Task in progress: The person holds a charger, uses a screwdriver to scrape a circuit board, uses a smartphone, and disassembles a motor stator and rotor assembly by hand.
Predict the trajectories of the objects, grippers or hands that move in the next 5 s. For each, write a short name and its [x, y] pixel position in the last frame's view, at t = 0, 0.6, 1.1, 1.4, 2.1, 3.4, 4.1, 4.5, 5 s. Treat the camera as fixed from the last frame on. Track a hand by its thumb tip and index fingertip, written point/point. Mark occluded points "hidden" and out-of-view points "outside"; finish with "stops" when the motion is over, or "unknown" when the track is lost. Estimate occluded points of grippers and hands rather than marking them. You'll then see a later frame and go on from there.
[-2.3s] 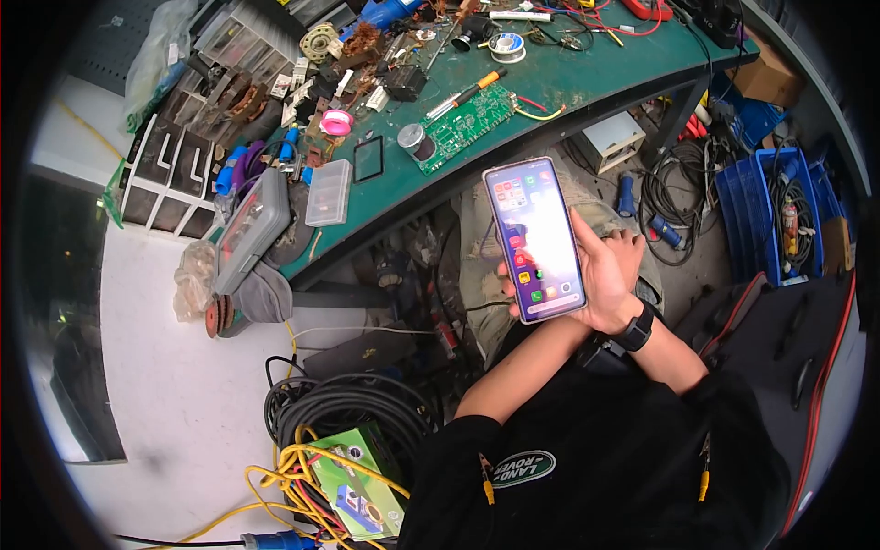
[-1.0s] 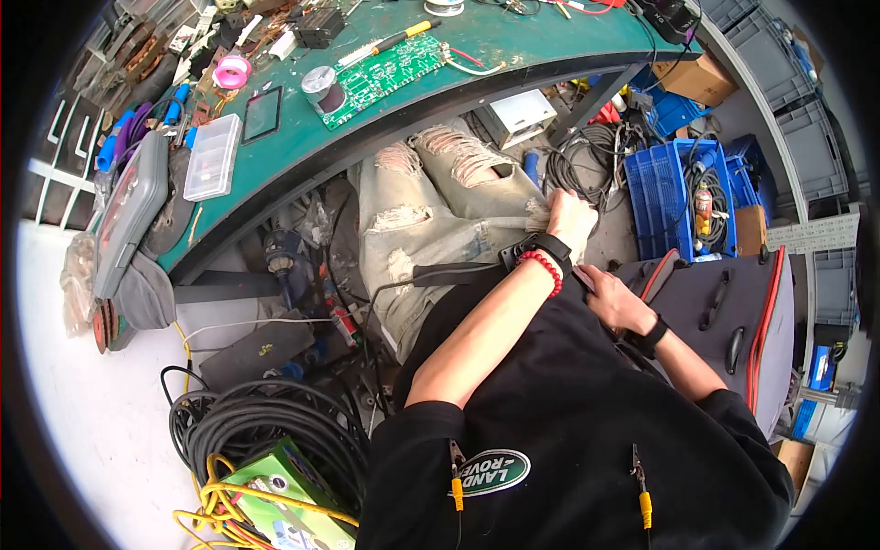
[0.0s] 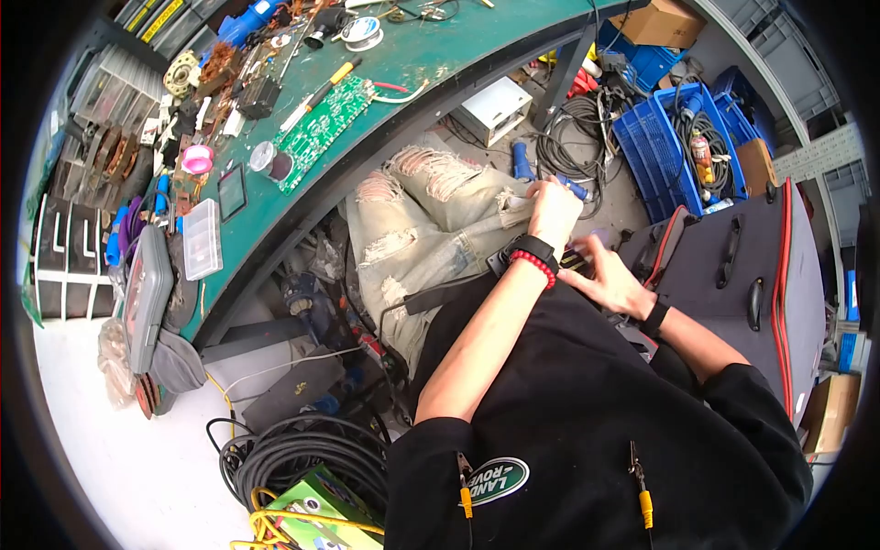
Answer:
left hand: [559, 212]/[554, 202] [568, 222]/[573, 205] [553, 210]/[549, 204] [551, 212]/[550, 202] [547, 231]/[548, 204] [540, 240]/[542, 214] [333, 267]/[291, 229] [425, 428]/[367, 216] [206, 342]/[301, 184]
right hand: [560, 276]/[578, 240] [558, 267]/[596, 268] [551, 263]/[588, 276] [554, 252]/[574, 263] [597, 298]/[596, 236] unknown

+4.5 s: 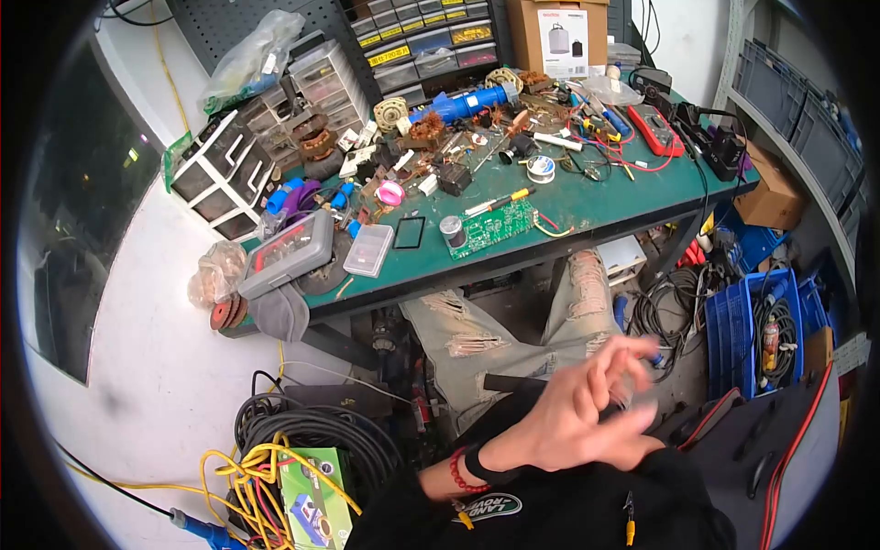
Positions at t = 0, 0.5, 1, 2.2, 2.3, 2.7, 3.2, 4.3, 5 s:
left hand: [532, 370]/[540, 290] [410, 305]/[497, 261] [403, 315]/[468, 260] [396, 334]/[448, 265] [384, 340]/[446, 267] [414, 352]/[447, 268] [494, 338]/[533, 326] [336, 142]/[321, 134] [300, 77]/[295, 87]
right hand: [667, 383]/[676, 307] [658, 272]/[581, 233] [672, 262]/[598, 226] [696, 279]/[586, 246] [717, 304]/[578, 272] [731, 352]/[591, 375] [617, 392]/[524, 381] [588, 296]/[618, 274] [583, 297]/[597, 293]

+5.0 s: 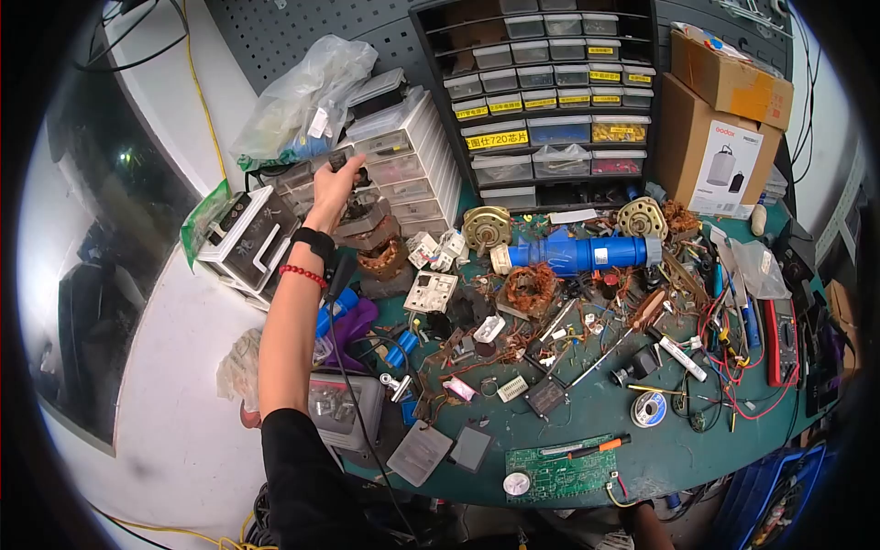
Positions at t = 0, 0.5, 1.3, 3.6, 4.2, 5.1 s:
stack of motor stators on a metal rod: [370, 234] [367, 253] outside outside outside outside
left hand: [360, 156]/[354, 167] [342, 165]/[337, 178] outside unknown
right hand: [629, 467]/[645, 461] [631, 462]/[639, 455] [627, 471]/[647, 459] [630, 473]/[676, 458] [632, 459]/[667, 446] [628, 467]/[660, 455]

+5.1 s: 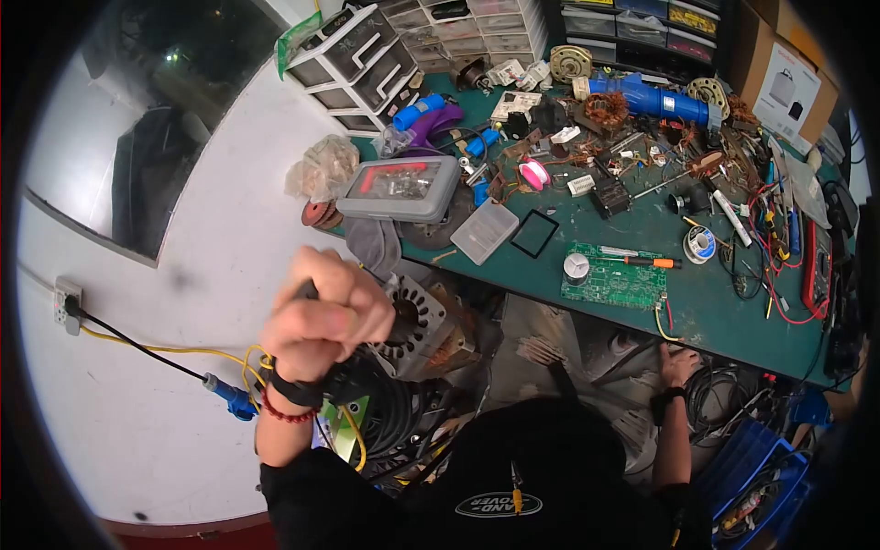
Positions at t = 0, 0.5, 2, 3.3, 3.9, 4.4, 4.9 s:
stack of motor stators on a metal rod: [419, 324] [536, 235] [435, 374] [538, 205] [534, 184] [422, 207] [436, 380]
left hand: [342, 318]/[312, 319] [474, 205]/[431, 178] [395, 372]/[367, 380] [449, 234]/[412, 192] [475, 110]/[452, 152] [278, 95]/[242, 185] [390, 340]/[371, 370]
right hand: [660, 346]/[689, 349] [662, 350]/[692, 355] [668, 348]/[698, 348] [660, 367]/[671, 357] [661, 369]/[668, 361] [664, 357]/[677, 349] [669, 349]/[692, 344]

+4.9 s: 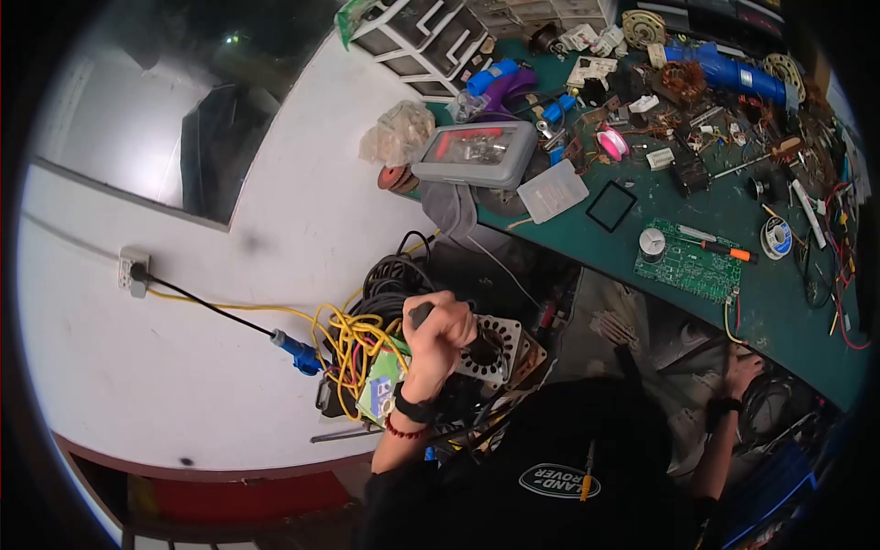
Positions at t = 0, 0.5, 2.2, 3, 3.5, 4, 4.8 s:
stack of motor stators on a metal rod: [495, 351] [367, 308] [364, 340] [445, 303] [531, 360] [519, 377] hidden
left hand: [453, 307]/[431, 335] [185, 350]/[214, 382] [188, 368]/[213, 416] [210, 411]/[242, 411] [417, 326]/[386, 353] [421, 342]/[396, 374] unknown
right hand: [735, 347]/[757, 346] [729, 353]/[757, 364] [730, 350]/[762, 358] [731, 351]/[765, 360] [727, 344]/[754, 346] [730, 343]/[752, 346] [748, 420]/[757, 409]

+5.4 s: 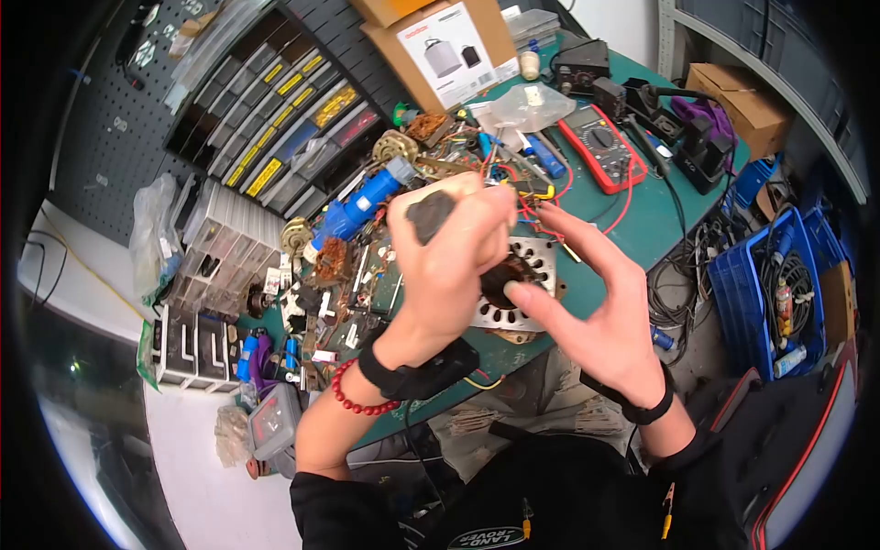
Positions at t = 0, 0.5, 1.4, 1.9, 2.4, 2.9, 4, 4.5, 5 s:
stack of motor stators on a metal rod: [514, 286] [455, 291] [486, 297] [496, 295] [502, 283] [500, 276] [464, 295] [491, 315] [513, 309]
left hand: [495, 186]/[465, 243] [409, 200]/[396, 256] [471, 186]/[455, 246] [496, 187]/[481, 245] [474, 179]/[473, 239] [437, 207]/[412, 251] [376, 350]/[361, 349] [434, 391]/[393, 385] [505, 279]/[470, 300]
right hand: [522, 290]/[552, 223] [471, 281]/[507, 240] [505, 255]/[533, 242] [507, 264]/[538, 245] [528, 249]/[540, 246] [522, 258]/[532, 245] [483, 327]/[500, 294] [505, 360]/[517, 298] [513, 354]/[541, 259]

